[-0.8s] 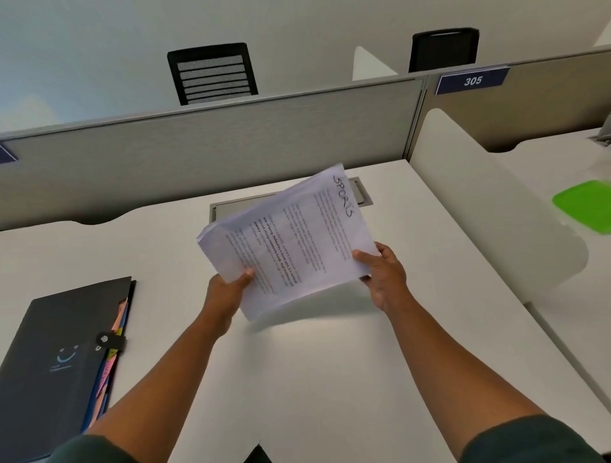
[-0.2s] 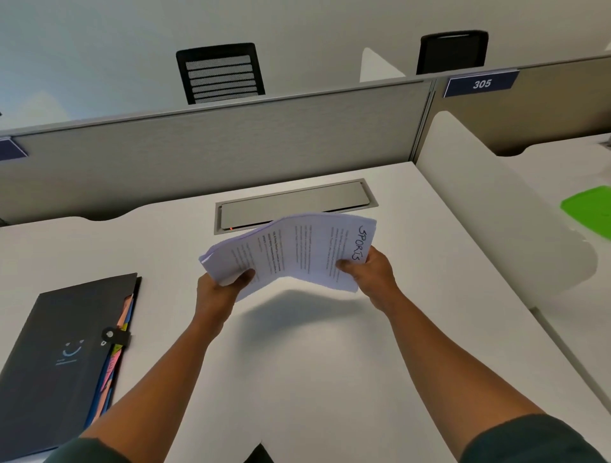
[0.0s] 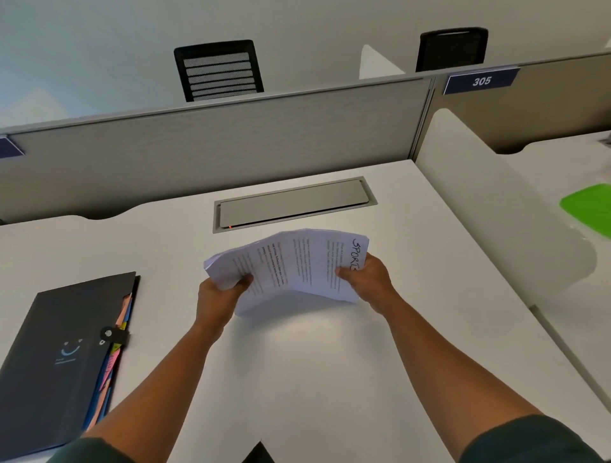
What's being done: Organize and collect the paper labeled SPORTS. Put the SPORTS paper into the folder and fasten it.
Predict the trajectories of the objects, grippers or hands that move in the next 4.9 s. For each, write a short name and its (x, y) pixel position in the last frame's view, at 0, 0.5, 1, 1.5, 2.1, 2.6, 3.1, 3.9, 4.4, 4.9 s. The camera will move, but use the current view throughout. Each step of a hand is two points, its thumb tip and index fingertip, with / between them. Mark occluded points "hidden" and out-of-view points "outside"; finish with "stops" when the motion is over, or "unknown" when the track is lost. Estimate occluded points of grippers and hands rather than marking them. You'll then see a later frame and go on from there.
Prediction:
white papers labeled SPORTS: (288, 263) (292, 262) (293, 267) (293, 278) (240, 273) (194, 287) (182, 294) (160, 306) (116, 332) (103, 336)
dark folder with smiley logo: (65, 357) (65, 357) (65, 357) (65, 357) (65, 357) (65, 357) (65, 357) (55, 363) (42, 364) (41, 364)
left hand: (251, 277)/(238, 259) (248, 275)/(239, 261) (249, 279)/(242, 266) (252, 293)/(248, 282) (204, 298)/(204, 289) (165, 329)/(160, 315) (74, 334)/(74, 335) (71, 343)/(67, 336) (61, 341)/(55, 339) (66, 345)/(54, 355)
right hand: (336, 269)/(341, 257) (344, 274)/(347, 262) (347, 277)/(349, 264) (351, 294)/(349, 279) (312, 273)/(321, 273) (231, 304)/(233, 290) (219, 299)/(215, 288) (198, 302)/(191, 297) (154, 316)/(148, 310) (118, 328)/(114, 323)

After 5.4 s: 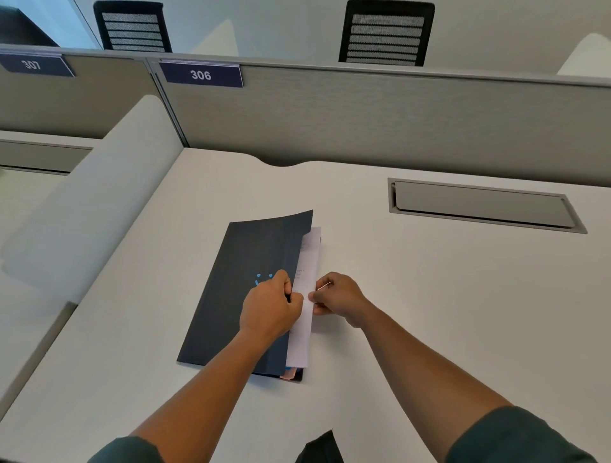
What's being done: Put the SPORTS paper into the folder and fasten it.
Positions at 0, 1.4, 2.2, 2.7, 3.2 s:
left hand: (294, 290)/(286, 295) (307, 303)/(299, 297) (297, 283)/(289, 290) stops
right hand: (311, 297)/(316, 290) (313, 294)/(315, 285) (303, 289)/(302, 290) (302, 288)/(301, 289) (303, 289)/(304, 284)

